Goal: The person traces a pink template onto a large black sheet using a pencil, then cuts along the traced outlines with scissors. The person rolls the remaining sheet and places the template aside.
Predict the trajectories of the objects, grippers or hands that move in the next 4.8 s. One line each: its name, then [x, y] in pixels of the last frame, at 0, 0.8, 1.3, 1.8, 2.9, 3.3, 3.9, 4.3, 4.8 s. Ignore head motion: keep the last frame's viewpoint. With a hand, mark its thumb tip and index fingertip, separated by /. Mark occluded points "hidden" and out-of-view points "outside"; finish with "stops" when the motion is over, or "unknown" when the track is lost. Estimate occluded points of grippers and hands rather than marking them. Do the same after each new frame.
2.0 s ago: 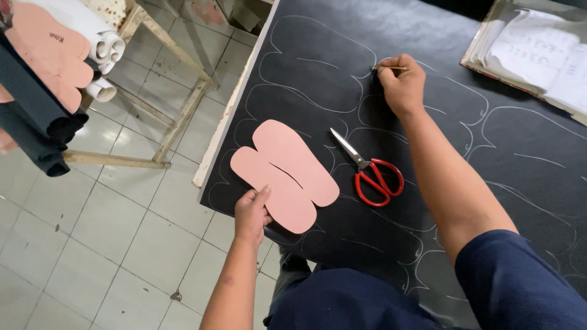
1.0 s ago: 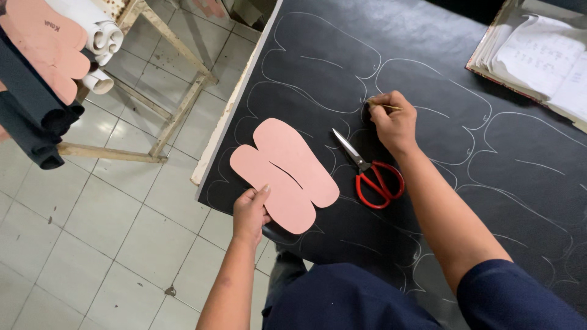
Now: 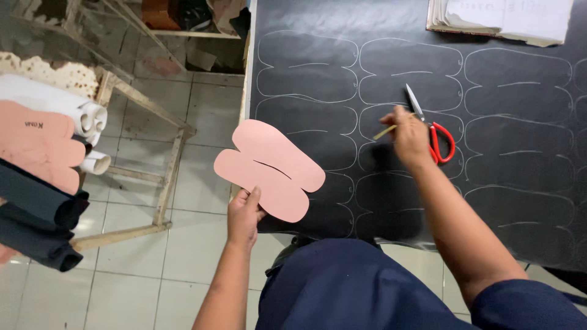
pink paper template: [270, 170] [269, 172] [271, 172] [272, 173] [403, 203] [394, 202] [200, 173] outside [50, 152]
thin yellow pencil: [386, 131] [377, 128] [377, 158] [395, 164] [448, 203] [442, 201] [411, 159] [419, 163] [461, 162]
left hand: [256, 188]/[263, 186] [258, 189]/[265, 186] [258, 190]/[265, 189] [258, 191]/[265, 189] [374, 225]/[375, 224] [387, 248]/[386, 242] [223, 190]/[227, 187] [40, 191]/[51, 197] [267, 192]/[273, 190]
right hand: [399, 107]/[387, 118] [369, 123]/[365, 123] [371, 154]/[366, 153] [389, 161]/[379, 164] [440, 214]/[435, 206] [431, 209]/[424, 206] [399, 168]/[400, 161] [404, 166]/[411, 163] [448, 156]/[458, 154]

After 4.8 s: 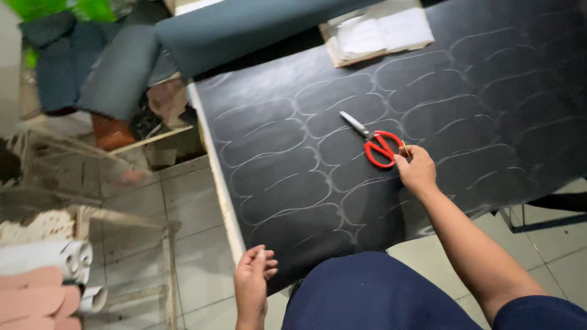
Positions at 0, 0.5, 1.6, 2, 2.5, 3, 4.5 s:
thin yellow pencil: [406, 151] [575, 155] [489, 133] [490, 122] stops
red-handled scissors: [371, 138] [371, 138] [371, 138] [369, 139] [505, 138] outside outside
left hand: [260, 251]/[264, 247] [353, 254]/[369, 283] [395, 183]/[379, 180] [395, 149]/[365, 133] [517, 162]/[488, 141] outside outside
right hand: [394, 152]/[401, 146] [556, 155]/[570, 152] [491, 134]/[489, 127] [509, 148]/[510, 138] [574, 193]/[558, 189] outside outside

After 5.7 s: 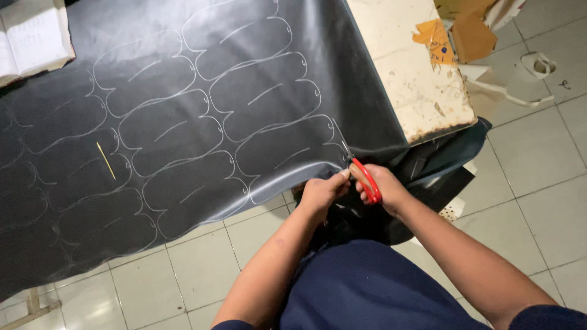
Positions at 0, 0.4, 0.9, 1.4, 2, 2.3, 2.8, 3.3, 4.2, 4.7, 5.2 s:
red-handled scissors: [354, 160] [349, 145] [341, 125] [334, 106] [323, 85] [323, 73] [315, 57] [301, 36] [321, 78] [348, 136] [339, 154]
large black sheet: [147, 128] [144, 132] [143, 132] [137, 133] [137, 138] [140, 140] [140, 139] [139, 142] [131, 143] [127, 147] [115, 141]
left hand: [346, 172]/[348, 185] [345, 178]/[344, 192] [343, 180]/[340, 195] [341, 184]/[338, 198] [336, 186]/[332, 201] [336, 188]/[332, 202] [335, 188]/[331, 203] [336, 191]/[331, 206] [331, 202]/[336, 203] [207, 213]/[220, 209] [140, 220]/[146, 217]
right hand: [355, 168]/[354, 179] [352, 156]/[353, 167] [343, 133]/[344, 147] [335, 112]/[337, 128] [323, 88]/[325, 104] [318, 76]/[323, 94] [310, 62]/[316, 80] [295, 35]/[302, 55] [310, 90]/[331, 91] [343, 157]/[362, 146] [328, 176]/[350, 163]

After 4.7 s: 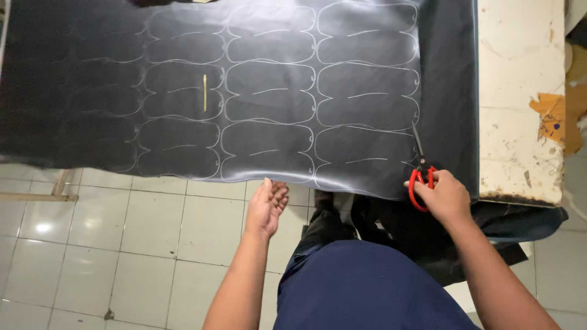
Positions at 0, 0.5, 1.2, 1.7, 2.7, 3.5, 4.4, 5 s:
thin yellow pencil: [205, 93] [205, 93] [205, 93] [217, 95] [173, 55] stops
red-handled scissors: [423, 168] [408, 180] [147, 151] [135, 160] [132, 143] outside [339, 126] [352, 205]
large black sheet: [220, 92] [212, 83] [207, 82] [207, 82] [207, 82] [222, 96] [210, 89] [207, 96]
left hand: [266, 178]/[276, 180] [208, 157]/[213, 157] [140, 136]/[160, 133] [122, 143]/[141, 143] [130, 135]/[151, 137] [118, 176]/[122, 184] [130, 153]/[144, 155] [105, 148]/[121, 147]
right hand: [409, 184]/[430, 183] [389, 195]/[413, 193] [169, 170]/[168, 150] [223, 112]/[225, 100] [145, 134]/[147, 130] outside/[177, 3] [316, 141]/[331, 147] [334, 173]/[334, 182]

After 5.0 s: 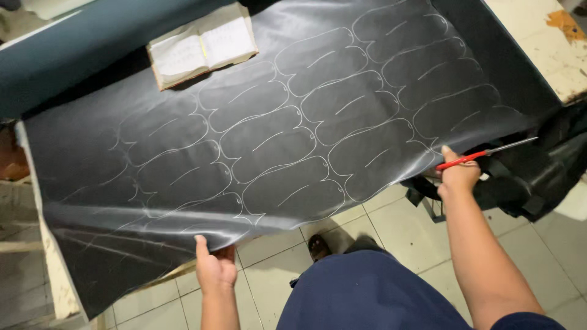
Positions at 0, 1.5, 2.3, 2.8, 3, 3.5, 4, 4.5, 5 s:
red-handled scissors: [482, 154] [508, 255] [528, 100] [526, 82] [518, 88] [491, 91] [496, 92] [505, 62] [501, 59]
large black sheet: [271, 142] [303, 216] [331, 121] [340, 115] [345, 110] [350, 109] [350, 107] [349, 111] [346, 114]
left hand: [198, 238]/[209, 231] outside [460, 145]/[458, 140] [494, 99]/[495, 98] [499, 100]/[499, 100] [494, 93]/[492, 92] [495, 93]/[493, 94] [497, 92]/[493, 92] [497, 91]/[496, 90]
right hand: [442, 140]/[447, 147] [483, 252]/[491, 253] [520, 106]/[516, 109] [530, 82]/[534, 98] [525, 86]/[522, 104] [497, 94]/[493, 107] [504, 95]/[498, 109] [519, 64]/[519, 65] [513, 60]/[513, 65]

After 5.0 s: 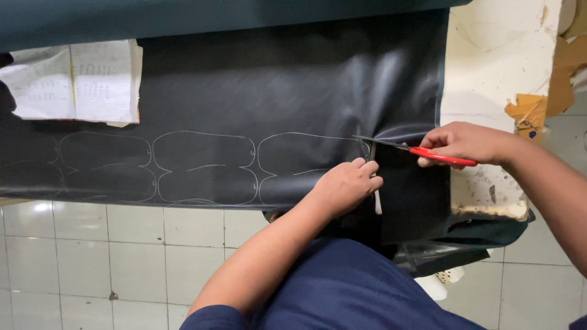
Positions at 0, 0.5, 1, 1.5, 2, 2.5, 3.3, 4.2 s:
red-handled scissors: [411, 149] [396, 145] [377, 143] [353, 141] [332, 135] [299, 128] [262, 137] [255, 138]
large black sheet: [211, 133] [207, 133] [204, 134] [197, 136] [190, 141] [179, 148] [178, 145] [134, 153]
left hand: [370, 190]/[372, 187] [370, 192]/[372, 191] [356, 177]/[356, 174] [351, 185]/[349, 185] [347, 197]/[344, 197] [346, 213]/[343, 212] [276, 170]/[273, 147] [253, 185]/[253, 182]
right hand: [414, 163]/[423, 163] [398, 160]/[414, 153] [382, 158]/[396, 154] [361, 148]/[367, 154] [336, 145]/[347, 148] [306, 138]/[319, 134] [260, 146]/[288, 142] [253, 146]/[271, 148]

